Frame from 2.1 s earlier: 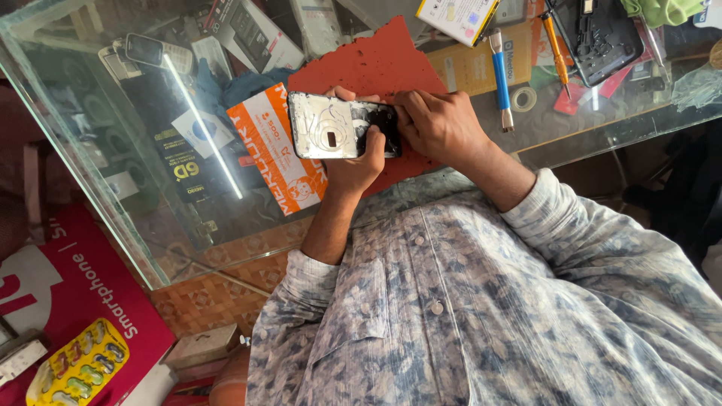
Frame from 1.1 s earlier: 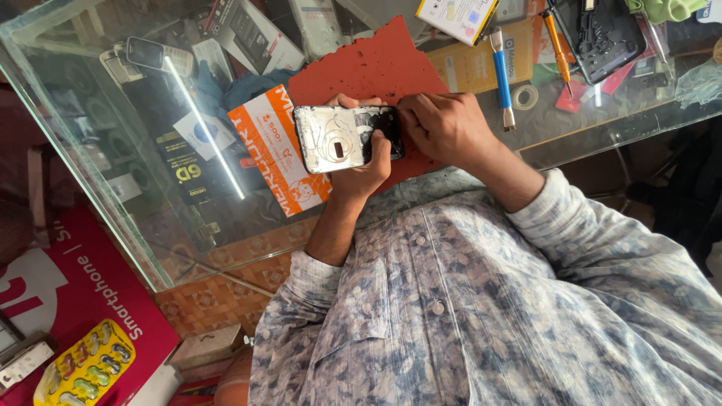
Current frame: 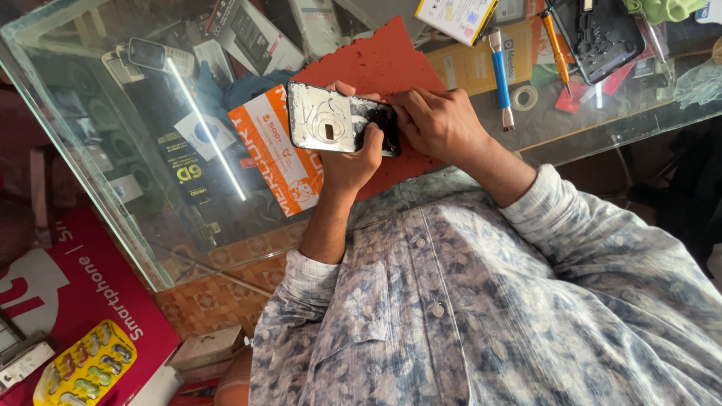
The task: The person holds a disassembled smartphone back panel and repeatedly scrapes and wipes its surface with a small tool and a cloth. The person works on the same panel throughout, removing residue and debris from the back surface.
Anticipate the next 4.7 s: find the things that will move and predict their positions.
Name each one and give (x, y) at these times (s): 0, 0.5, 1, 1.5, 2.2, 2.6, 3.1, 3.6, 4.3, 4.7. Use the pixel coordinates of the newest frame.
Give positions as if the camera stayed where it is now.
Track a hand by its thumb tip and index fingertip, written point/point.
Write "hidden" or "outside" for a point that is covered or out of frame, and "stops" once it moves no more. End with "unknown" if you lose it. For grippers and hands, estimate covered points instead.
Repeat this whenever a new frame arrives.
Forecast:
disassembled smartphone panel: (342, 121) (342, 120) (342, 121) (339, 125) (345, 105) (353, 120) (347, 120) (346, 115) (345, 105) (347, 106)
blue double-ended brush: (501, 80) (501, 80) (501, 80) (501, 80) (505, 85) (441, 146) (427, 153) (422, 134) (425, 142) (385, 84)
left hand: (374, 128)/(354, 97) (374, 128)/(359, 100) (375, 128)/(355, 97) (372, 130)/(346, 92) (373, 122)/(357, 107) (381, 129)/(370, 120) (376, 125)/(372, 124) (376, 121)/(375, 126) (370, 120)/(335, 88) (372, 121)/(339, 82)
right hand: (398, 109)/(400, 101) (398, 110)/(398, 102) (399, 107)/(399, 98) (436, 92)/(438, 88) (502, 90)/(515, 72) (438, 152)/(422, 127) (427, 163)/(406, 128) (419, 151)/(403, 115) (425, 160)/(398, 125) (382, 108)/(355, 70)

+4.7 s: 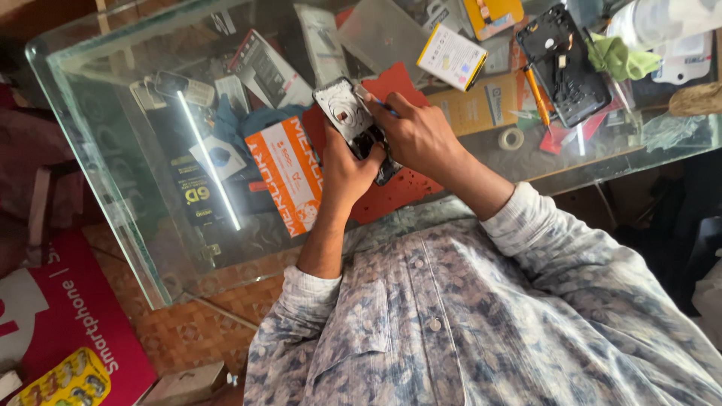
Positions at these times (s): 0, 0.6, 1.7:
disassembled smartphone panel: (357, 129) (356, 128) (373, 140)
blue double-ended brush: (391, 111) (383, 111) (415, 128)
left hand: (378, 143)/(350, 107) (379, 140)/(347, 109) (389, 156)/(364, 116)
right hand: (388, 132)/(366, 97) (386, 124)/(361, 92) (418, 134)/(403, 103)

